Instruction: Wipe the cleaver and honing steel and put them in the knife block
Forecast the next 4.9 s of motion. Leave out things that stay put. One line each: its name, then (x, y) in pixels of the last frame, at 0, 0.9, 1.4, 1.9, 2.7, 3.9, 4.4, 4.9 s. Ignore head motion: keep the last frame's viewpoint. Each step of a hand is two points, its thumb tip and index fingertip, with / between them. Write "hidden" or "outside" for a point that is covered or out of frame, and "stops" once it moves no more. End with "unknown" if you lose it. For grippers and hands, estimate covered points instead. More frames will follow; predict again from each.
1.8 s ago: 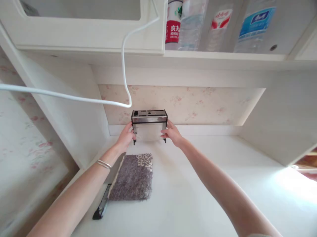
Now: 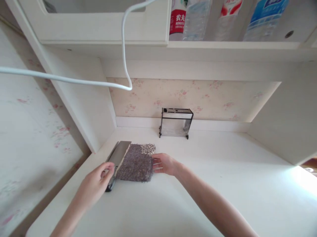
gray-brown patterned cloth: (137, 163) (167, 165) (183, 155) (181, 172) (182, 165) (182, 166) (175, 167) (190, 165)
cleaver with dark handle: (118, 159) (124, 157) (166, 150) (171, 154) (171, 169) (167, 151) (180, 142) (173, 173)
left hand: (113, 169)/(113, 167) (128, 171)/(125, 176) (162, 184)/(164, 176) (161, 190)/(167, 178) (172, 191)/(170, 177) (155, 169)/(161, 173) (160, 170)/(160, 182) (162, 178)/(165, 188)
right hand: (151, 156)/(152, 159) (176, 164)/(173, 161) (185, 171)/(179, 164) (179, 166)/(172, 170) (183, 160)/(181, 157) (185, 162)/(178, 162) (175, 167)/(176, 158) unknown

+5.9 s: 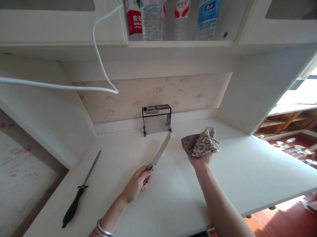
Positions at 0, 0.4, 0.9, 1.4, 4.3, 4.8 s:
gray-brown patterned cloth: (201, 144) (199, 144) (199, 144) (190, 146) hidden hidden
cleaver with dark handle: (159, 155) (161, 148) (162, 149) (165, 147) (168, 152) (168, 152)
honing steel with black handle: (83, 185) (83, 185) (83, 185) (83, 185) (132, 166) (134, 179)
left hand: (151, 169)/(153, 173) (160, 161)/(157, 161) (162, 161)/(158, 160) (172, 162)/(168, 163) unknown
right hand: (208, 140)/(202, 135) (208, 138)/(202, 132) (206, 139)/(198, 132) (197, 140)/(189, 136) (135, 190)/(128, 194) (127, 201)/(125, 202)

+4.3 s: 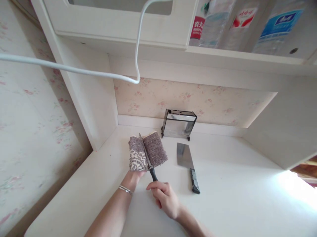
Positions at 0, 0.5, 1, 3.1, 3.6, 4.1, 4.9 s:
gray-brown patterned cloth: hidden hidden (147, 156) (146, 155) (142, 156) (131, 150) (137, 149)
honing steel with black handle: (150, 165) (152, 178) (151, 175) (162, 168) (151, 172) (171, 200) (176, 165)
right hand: (153, 189)/(147, 192) (147, 199)/(144, 199) (151, 184)/(154, 181) (164, 179)/(164, 173) (151, 183)/(152, 183) (174, 213)/(175, 215) (174, 181)/(172, 173)

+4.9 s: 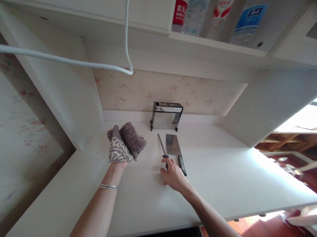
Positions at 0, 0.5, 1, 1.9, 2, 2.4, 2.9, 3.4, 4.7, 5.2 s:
gray-brown patterned cloth: (125, 143) (139, 147) (154, 153) (215, 165) stops
cleaver with dark handle: (174, 149) (174, 149) (174, 149) (174, 149) (174, 149) (174, 149) (174, 149) (186, 131) (189, 92) (188, 93)
right hand: (164, 169)/(162, 162) (160, 169)/(160, 165) (165, 159)/(163, 149) (221, 160)/(216, 154) (221, 158)/(216, 153) (200, 159)/(192, 158) (191, 167)/(182, 166) (197, 132)/(195, 130) (205, 80)/(203, 84) (200, 78)/(201, 83)

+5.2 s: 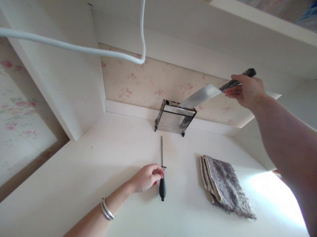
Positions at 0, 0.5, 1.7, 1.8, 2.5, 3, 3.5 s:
cleaver with dark handle: (207, 94) (204, 98) (194, 105) stops
honing steel with black handle: (162, 167) (162, 167) (162, 167) (164, 166) (185, 80) (185, 75) (190, 76)
left hand: (162, 177)/(164, 176) (162, 176)/(164, 176) (160, 180)/(165, 184) (164, 179)/(165, 183) (198, 68)/(189, 67) (195, 64)/(191, 60) (199, 68)/(198, 65)
right hand: (231, 78)/(230, 84) (220, 85)/(220, 89) (194, 127)/(193, 125) (193, 134)/(191, 132) (191, 148)/(187, 147) (191, 148)/(186, 148) (189, 149)/(184, 150)

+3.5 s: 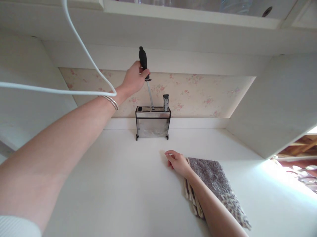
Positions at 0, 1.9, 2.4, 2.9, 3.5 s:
steel knife block with black frame: (153, 123) (163, 123) (192, 129) (195, 133) (188, 136)
cleaver with dark handle: (166, 106) (177, 103) (215, 109) (218, 115) (212, 117)
honing steel with black handle: (148, 80) (163, 102) (198, 108) (201, 112) (196, 114)
right hand: (167, 155)/(164, 155) (182, 121)/(179, 111) (215, 130)/(212, 119) (214, 133)/(223, 120) (118, 181)/(120, 192)

